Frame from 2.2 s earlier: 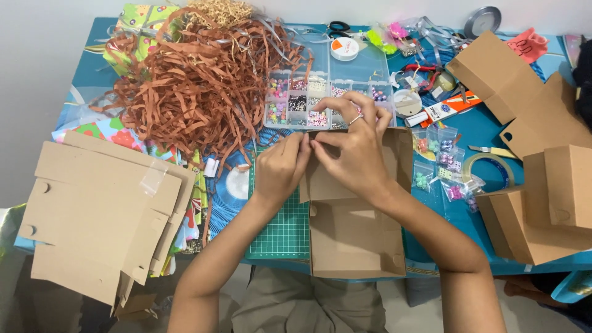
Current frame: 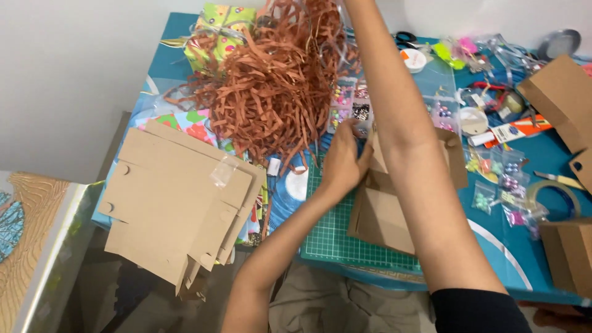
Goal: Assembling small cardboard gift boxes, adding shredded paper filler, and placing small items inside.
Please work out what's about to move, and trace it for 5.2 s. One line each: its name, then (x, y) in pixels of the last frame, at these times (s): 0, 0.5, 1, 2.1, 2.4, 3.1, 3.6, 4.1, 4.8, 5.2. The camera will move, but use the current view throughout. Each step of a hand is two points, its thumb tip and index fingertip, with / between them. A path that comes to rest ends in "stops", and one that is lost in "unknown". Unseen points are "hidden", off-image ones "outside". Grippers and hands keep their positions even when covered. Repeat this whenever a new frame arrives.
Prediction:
small brown cardboard box with hinged lid: (393, 199) (402, 190) (413, 199) (415, 191) (407, 182) (427, 185) (427, 185) (423, 188) (408, 191) (408, 190)
bunch of tan crinkled paper filler: hidden hidden (457, 111) (415, 231) (397, 212) (402, 207) (427, 225) stops
silver ribbon strand: hidden hidden (404, 137) (309, 117) (317, 111) (330, 115) (310, 141) stops
small zip bag of blue beads: (512, 165) (512, 165) (512, 165) (512, 165) (512, 165) (512, 165) (512, 165) (514, 175) (390, 219) (389, 220)
left hand: (373, 148)/(360, 122) (370, 143)/(360, 128) (398, 152)/(347, 103) (353, 119)/(353, 116) (341, 116)/(327, 103) (330, 116)/(324, 94) (379, 137)/(361, 157) (374, 166)/(370, 166) (360, 187)/(355, 171) (358, 186)/(353, 167)

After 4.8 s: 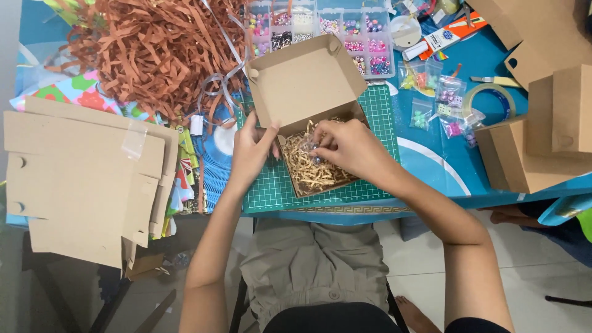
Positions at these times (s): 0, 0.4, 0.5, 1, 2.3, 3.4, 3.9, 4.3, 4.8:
small brown cardboard box with hinged lid: (313, 116) (314, 115) (312, 114) (316, 114) (322, 105) (311, 102) (315, 100) stops
small zip bag of purple beads: (449, 94) (449, 94) (449, 94) (449, 94) (329, 145) (324, 142) stops
small zip bag of pink and teal beads: (472, 135) (472, 135) (472, 135) (472, 135) (472, 135) (472, 125) (476, 119) (485, 103) (419, 102)
folded brown cardboard box: (564, 113) (564, 113) (564, 113) (564, 113) (564, 113) (564, 113) (581, 102) (591, 93) (589, 89)
left hand: (277, 124)/(273, 108) (275, 123)/(270, 104) (274, 125)/(267, 102) (276, 124)/(271, 105) (277, 111)/(274, 102) (266, 110)/(260, 127) (266, 110)/(266, 115) (266, 110)/(263, 123) (265, 111)/(265, 118)
right hand: (317, 154)/(314, 141) (318, 179)/(311, 175) (323, 181)/(315, 177) (436, 116)/(416, 123) (337, 161)/(332, 161) (468, 122)/(471, 114) (468, 138)/(476, 121) (484, 107)/(488, 93) (537, 122)/(529, 116)

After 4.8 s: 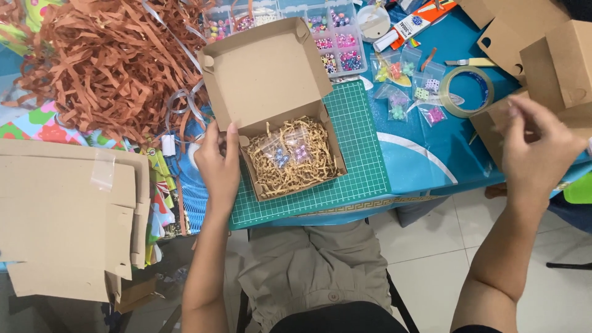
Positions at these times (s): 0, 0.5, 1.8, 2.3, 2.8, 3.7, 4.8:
small brown cardboard box with hinged lid: (278, 111) (279, 112) (280, 114) (278, 115) (279, 114) (282, 118) (290, 170)
small zip bag with green dice: (422, 93) (422, 93) (416, 89) (394, 109) (291, 175) (300, 173) hidden
folded brown cardboard box: (561, 67) (546, 83) stops
left hand: (232, 126)/(235, 133) (232, 126)/(235, 132) (236, 128)/(234, 131) (235, 129)/(233, 125) (235, 130)/(232, 123) (235, 128)/(236, 124) (242, 170)/(257, 154)
right hand: (513, 106)/(504, 101) (479, 132)/(474, 132) (418, 91)/(415, 86) (396, 114)/(398, 107) (308, 173)/(297, 183) (328, 92)/(336, 61) (349, 159)/(321, 148)

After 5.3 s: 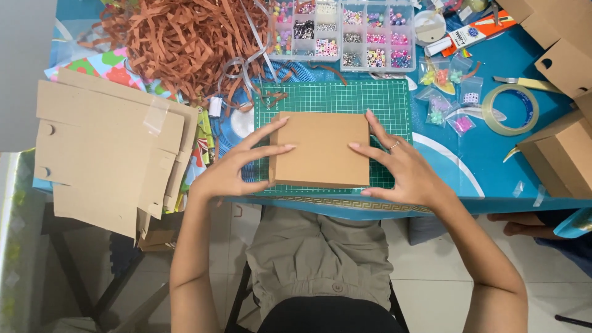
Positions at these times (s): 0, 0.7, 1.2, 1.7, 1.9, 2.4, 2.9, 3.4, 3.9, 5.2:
small brown cardboard box with hinged lid: (321, 149) (325, 148) (329, 147) (326, 144) (326, 145) (327, 149) (330, 154) (333, 162) (416, 145) hidden
left hand: (272, 184)/(294, 149) (287, 180)/(297, 159) (295, 165)/(277, 121) (288, 155)/(269, 118) (291, 151)/(278, 115) (295, 156)/(282, 122) (287, 156)/(281, 118) (302, 161)/(287, 116) (306, 169)/(310, 132) (260, 165)/(267, 160)
right hand: (362, 192)/(353, 146) (355, 182)/(346, 156) (380, 156)/(378, 112) (377, 146)/(383, 108) (367, 147)/(373, 108) (363, 157)/(364, 131) (381, 160)/(381, 120) (374, 182)/(371, 152) (420, 161)/(410, 133) unknown

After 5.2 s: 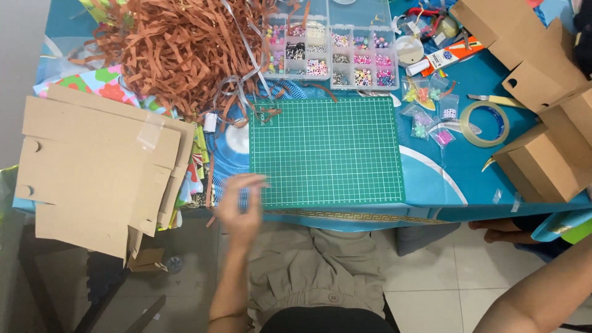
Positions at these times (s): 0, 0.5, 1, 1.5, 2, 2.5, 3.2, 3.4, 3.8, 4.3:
empty clear zip bag: (150, 131) (153, 134) (192, 164) (319, 200) (326, 102) (314, 97) (164, 56) (166, 61) stops
flat cardboard box blank: (94, 173) (94, 173) (94, 173) (94, 173) (94, 173) (94, 173) (94, 173) (94, 173) (94, 173) (89, 155)
left hand: (254, 183)/(261, 178) (178, 137)/(155, 127) (212, 161)/(215, 158) (319, 211)/(318, 185) (319, 112)/(319, 109) (312, 108)/(302, 117) (196, 99)/(162, 77) (194, 137)/(149, 113) (150, 152)/(148, 152) (145, 162)/(140, 154)

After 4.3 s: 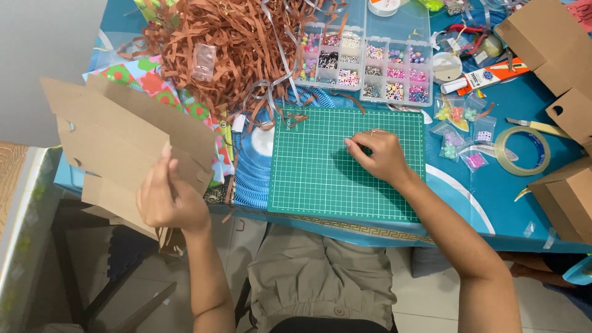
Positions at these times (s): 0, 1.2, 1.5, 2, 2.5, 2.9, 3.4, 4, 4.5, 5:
flat cardboard box blank: (125, 148) (148, 122) (159, 93) (243, 93) (390, 136) (380, 145) (424, 151) (476, 168) (464, 163) (449, 160)
flat cardboard box blank with round hole: (116, 202) (155, 205) (147, 190) (138, 184) (156, 160) (160, 156) (155, 162) (131, 162) (125, 150) (164, 87)
left hand: (174, 159)/(170, 151) (241, 200)/(232, 201) (245, 184)/(221, 169) (222, 186)/(206, 163) (237, 175)/(215, 149) (237, 168)/(226, 156) (234, 199)/(233, 199) (188, 183)/(176, 166) (140, 165)/(146, 149) (227, 129)/(215, 99)
right hand: (344, 139)/(350, 152) (212, 109)/(211, 102) (228, 87)/(222, 89) (343, 127)/(332, 118) (398, 197)/(402, 185) (389, 199)/(394, 192) (406, 214)/(411, 204) (462, 217)/(457, 203) (455, 220)/(463, 202) (445, 216)/(444, 208)

